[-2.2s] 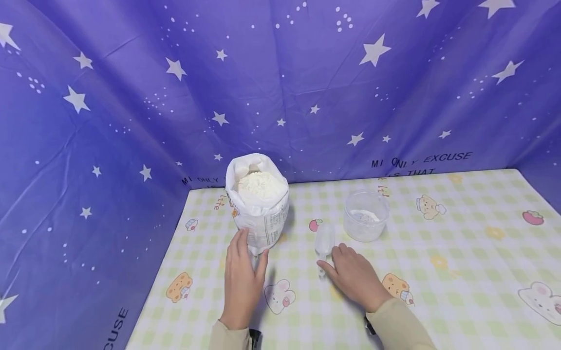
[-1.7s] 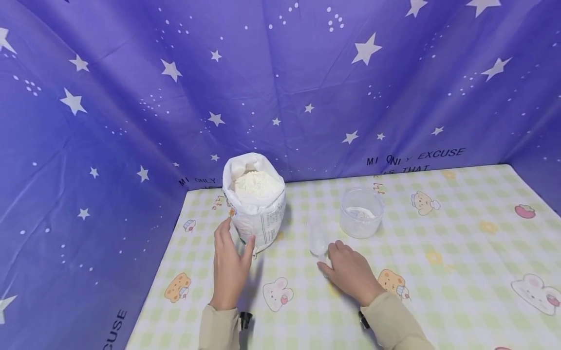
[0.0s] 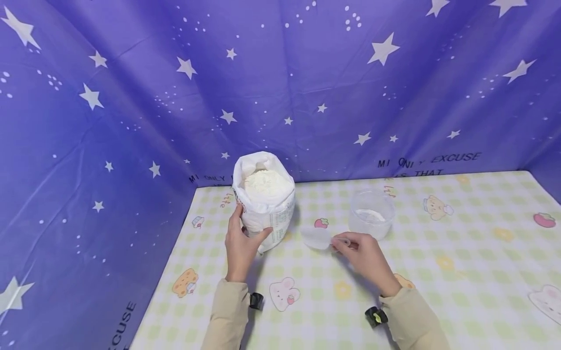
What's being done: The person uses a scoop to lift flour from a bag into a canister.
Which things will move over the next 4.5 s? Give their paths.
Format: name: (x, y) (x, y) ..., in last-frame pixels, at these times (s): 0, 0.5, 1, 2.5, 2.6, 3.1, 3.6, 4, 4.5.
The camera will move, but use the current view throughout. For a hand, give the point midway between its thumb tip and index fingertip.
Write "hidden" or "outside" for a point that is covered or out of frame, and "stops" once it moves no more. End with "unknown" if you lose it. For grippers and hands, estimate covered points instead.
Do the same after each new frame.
translucent plastic scoop: (323, 239) (324, 231) (329, 221) (321, 184) (319, 183) (316, 181) (310, 179) (304, 180) (295, 179)
right hand: (339, 243) (345, 232) (351, 217) (345, 185) (344, 183) (337, 178) (333, 180) (325, 178) (312, 176)

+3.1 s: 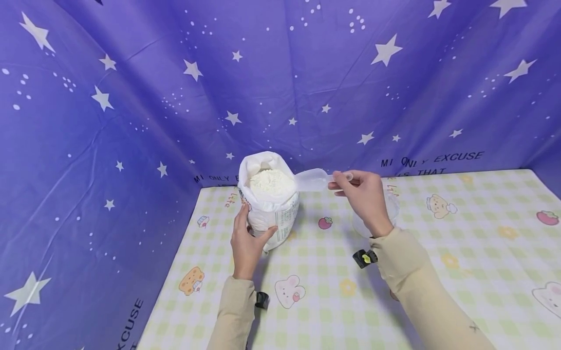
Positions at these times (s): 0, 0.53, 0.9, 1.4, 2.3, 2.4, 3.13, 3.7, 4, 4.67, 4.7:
translucent plastic scoop: (320, 180) (314, 178) (309, 179) (300, 179) (284, 183) (282, 183) (280, 184) (279, 184) (276, 185) (283, 184) (284, 184)
right hand: (341, 177) (337, 179) (329, 177) (316, 175) (300, 180) (297, 181) (295, 182) (294, 181) (290, 180) (303, 177) (303, 177)

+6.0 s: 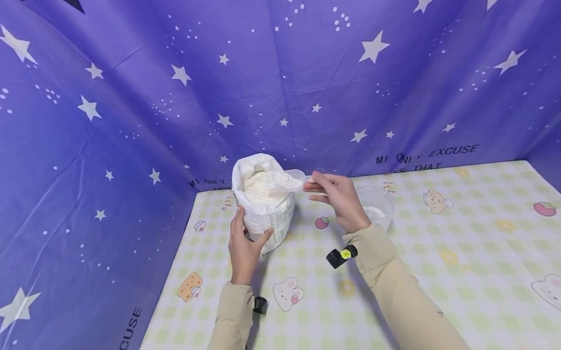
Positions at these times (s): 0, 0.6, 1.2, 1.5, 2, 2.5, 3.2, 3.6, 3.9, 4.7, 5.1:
translucent plastic scoop: (294, 181) (306, 182) (320, 182) (327, 183) (343, 186) (358, 187) (378, 193) (385, 195) (390, 196) (394, 198) (395, 198)
right hand: (318, 177) (332, 180) (348, 182) (356, 183) (375, 187) (390, 188) (412, 192) (420, 193) stops

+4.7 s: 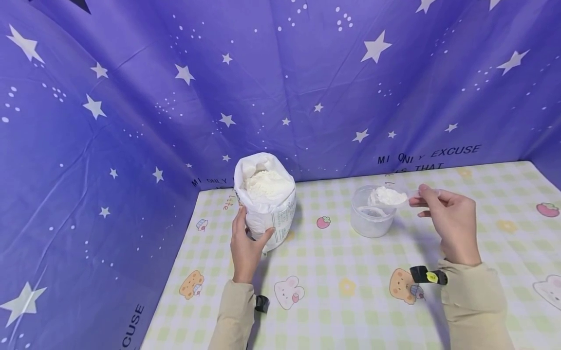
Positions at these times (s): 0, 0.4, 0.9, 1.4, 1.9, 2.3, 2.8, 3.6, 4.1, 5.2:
translucent plastic scoop: (395, 197) (396, 198) (395, 199) (393, 199) (397, 196) (398, 192) (385, 180) (344, 177) (323, 176) (303, 177)
right hand: (423, 189) (423, 190) (422, 188) (419, 188) (422, 185) (425, 183) (413, 170) (368, 168) (344, 170) (320, 172)

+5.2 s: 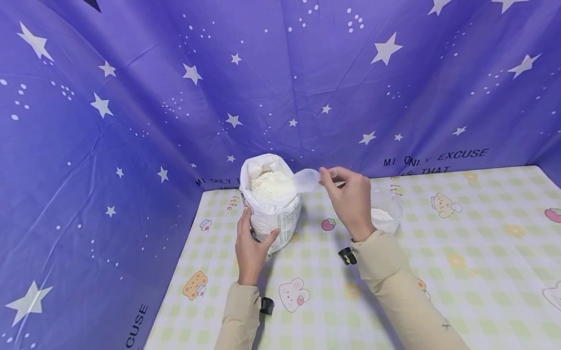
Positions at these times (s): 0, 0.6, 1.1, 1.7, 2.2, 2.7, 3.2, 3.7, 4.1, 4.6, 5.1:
translucent plastic scoop: (310, 179) (304, 179) (300, 178) (297, 177) (297, 177) (292, 179) (282, 182) (278, 185) (283, 181) (274, 183) (280, 185)
right hand: (328, 174) (319, 175) (315, 174) (312, 173) (312, 173) (306, 175) (296, 177) (289, 182) (294, 179) (285, 183) (296, 177)

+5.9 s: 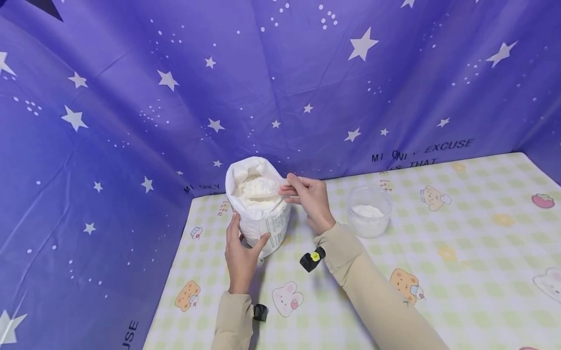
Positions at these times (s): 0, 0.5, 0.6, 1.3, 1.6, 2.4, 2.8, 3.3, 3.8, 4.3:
translucent plastic scoop: (267, 189) (266, 187) (266, 188) (279, 183) (285, 183) (310, 183) (326, 185) (342, 185) (362, 188) (379, 194)
right hand: (292, 178) (293, 176) (294, 176) (308, 176) (314, 177) (342, 182) (360, 186) (379, 188) (403, 191) (422, 195)

